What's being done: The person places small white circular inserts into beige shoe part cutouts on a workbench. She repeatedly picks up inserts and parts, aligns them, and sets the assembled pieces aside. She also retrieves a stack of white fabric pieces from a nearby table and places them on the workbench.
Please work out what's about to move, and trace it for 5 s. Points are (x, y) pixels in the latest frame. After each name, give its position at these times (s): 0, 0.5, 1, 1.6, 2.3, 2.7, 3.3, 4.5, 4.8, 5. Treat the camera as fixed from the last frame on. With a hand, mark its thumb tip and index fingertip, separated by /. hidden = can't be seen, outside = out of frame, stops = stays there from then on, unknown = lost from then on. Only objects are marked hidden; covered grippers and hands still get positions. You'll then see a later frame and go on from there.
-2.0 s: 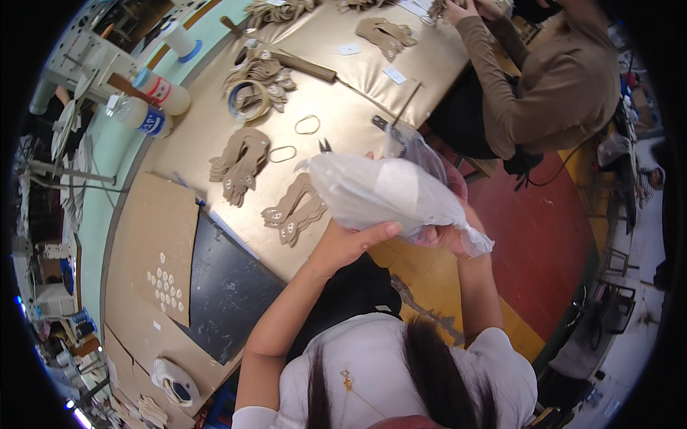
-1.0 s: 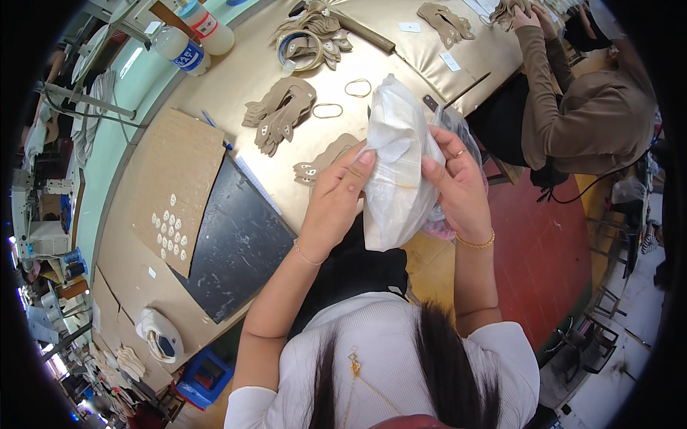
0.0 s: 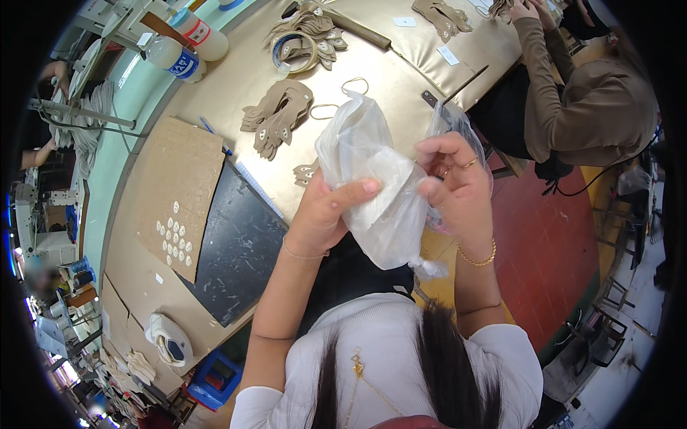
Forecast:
knotted white plastic bag with contents: (376, 182) (375, 182) (383, 191) (387, 190) (389, 193) (386, 192) (430, 205) hidden hidden hidden
left hand: (375, 183)/(372, 146) (367, 183)/(365, 142) (366, 191)/(368, 145) (364, 180)/(368, 146) (355, 199)/(375, 161) (358, 211)/(372, 162) (385, 188)/(371, 155) (248, 285)/(234, 269) (271, 282)/(248, 263) (265, 272)/(246, 261)
right hand: (407, 192)/(419, 150) (373, 205)/(380, 137) (390, 185)/(398, 128) (402, 168)/(399, 121) (410, 177)/(362, 155) (409, 177)/(361, 158) (433, 226)/(409, 214) (342, 208)/(346, 220) (286, 266)/(281, 259) (261, 303)/(249, 297)

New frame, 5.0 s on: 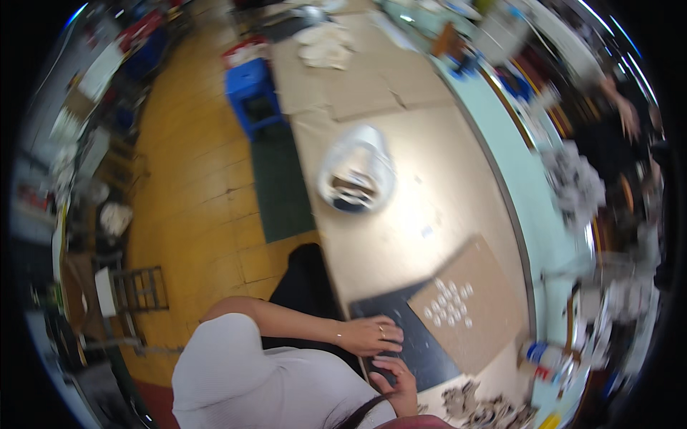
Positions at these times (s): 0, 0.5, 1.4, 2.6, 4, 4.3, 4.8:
left hand: (378, 351)/(398, 349) (178, 238)/(175, 224) (176, 269)/(177, 275) (74, 204)/(73, 208) (70, 209)/(72, 209) (67, 206)/(70, 206) (69, 204)/(72, 205)
right hand: (371, 374)/(378, 361) (252, 234)/(251, 217) (110, 131)/(107, 133) (36, 164)/(35, 167) (74, 199)/(76, 198) (66, 202)/(69, 202) (66, 187)/(60, 180)

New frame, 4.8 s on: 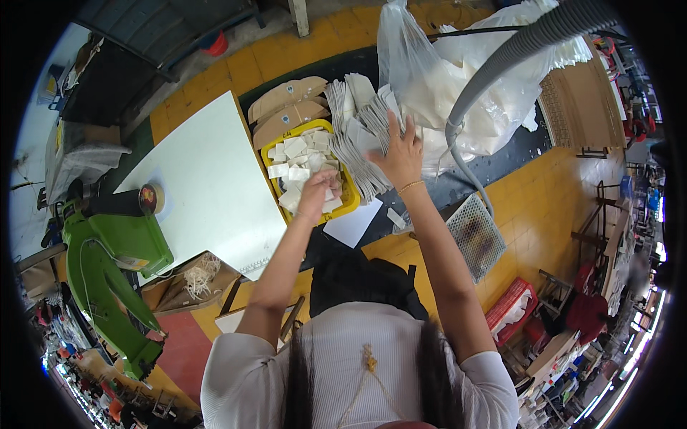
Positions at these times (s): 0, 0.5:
left hand: (332, 176)/(333, 171) (362, 164)/(346, 167)
right hand: (378, 152)/(398, 114) (391, 156)/(406, 132)

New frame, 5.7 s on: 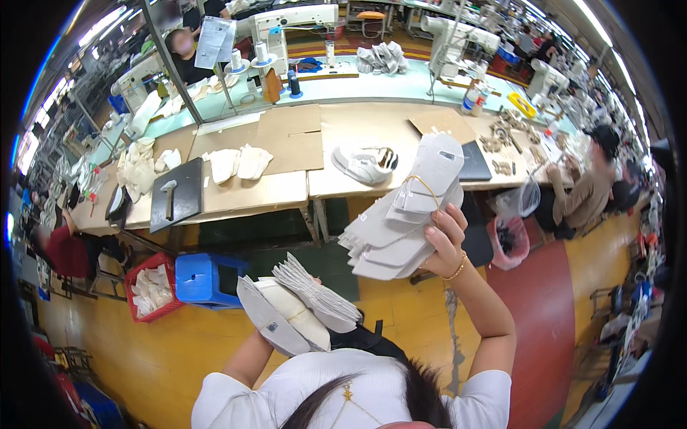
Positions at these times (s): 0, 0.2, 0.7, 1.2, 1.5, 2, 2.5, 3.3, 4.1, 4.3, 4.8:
bunch of long gray fabric pieces: (408, 209) (404, 148) (396, 103) (383, 108) stops
bunch of gray and cream curved fabric pieces: (295, 308) (311, 264) (337, 176) (347, 181) (343, 163) (332, 117) (337, 124) (348, 126) (351, 118) stops
left hand: (289, 270)/(311, 270) (301, 235)/(322, 235) (324, 157)/(342, 157) (322, 181)/(338, 177) (317, 164)/(333, 161) (306, 133)/(315, 138) (311, 135)/(315, 148) (344, 141)/(347, 161) (377, 170)/(375, 169) (382, 172)/(378, 172) (390, 172)/(386, 170)
right hand: (395, 257)/(422, 232) (393, 186)/(414, 162) (394, 124)/(399, 108) (376, 121)/(369, 112) (371, 132)/(357, 114) (352, 126)/(342, 111) (348, 143)/(345, 135) (365, 133)/(366, 125) (419, 170)/(417, 165) (419, 187)/(417, 182) (442, 204)/(443, 200)

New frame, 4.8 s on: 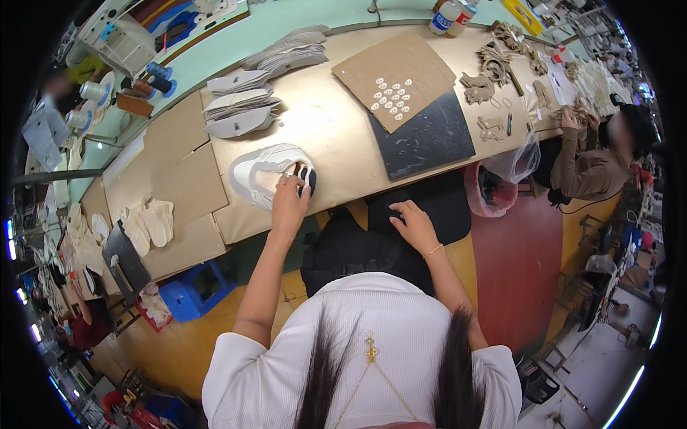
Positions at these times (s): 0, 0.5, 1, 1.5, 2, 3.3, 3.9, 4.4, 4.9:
left hand: (310, 192)/(304, 188) (339, 236)/(335, 243) (376, 252)/(374, 258) (377, 250)/(373, 255) (385, 239)/(377, 252) (451, 186)/(443, 192) (419, 108)/(408, 90) (436, 138)/(422, 114) (434, 133)/(421, 110)
right hand: (392, 219)/(394, 209) (430, 207)/(430, 204) (460, 195)/(461, 193) (451, 172)/(454, 168) (448, 173)/(451, 169) (492, 111)/(490, 106) (480, 96)/(479, 91) (502, 122)/(509, 127) (508, 131)/(509, 133)

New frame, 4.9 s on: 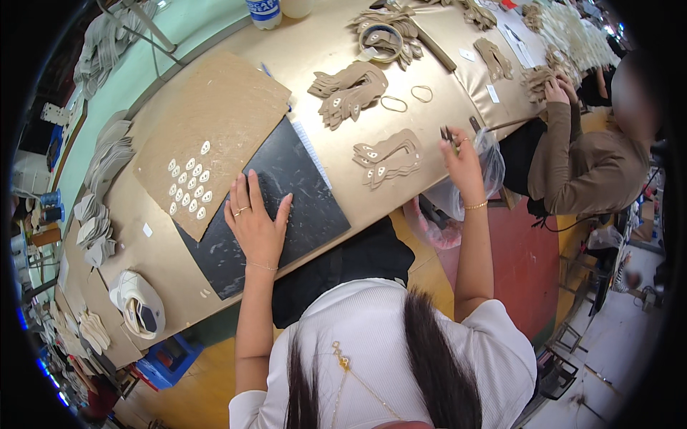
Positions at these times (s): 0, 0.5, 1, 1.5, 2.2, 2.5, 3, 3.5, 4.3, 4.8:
green and black thread snips: (451, 140) (448, 190) (535, 243) (546, 249) (554, 226) (534, 178) (231, 170) (224, 186) (298, 194) (296, 198)
small white oval insert: (205, 147) (205, 147) (205, 147) (205, 147) (205, 147) (205, 147) (205, 147) (226, 190) (292, 205) (295, 205)
left hand: (287, 198)/(251, 173) (282, 195)/(247, 170) (278, 193)/(246, 170) (273, 192)/(242, 169) (280, 197)/(247, 175) (290, 220)/(263, 199) (303, 230)/(278, 211) (305, 229)/(282, 209) (291, 230)/(264, 216) (307, 227)/(297, 212)
right hand: (434, 144)/(441, 143) (433, 193)/(443, 190) (528, 240)/(535, 242) (537, 243)/(542, 249) (546, 216)/(549, 218) (516, 166)/(524, 155) (249, 164)/(240, 163) (229, 179)/(232, 179) (304, 189)/(303, 191) (300, 199)/(300, 197)

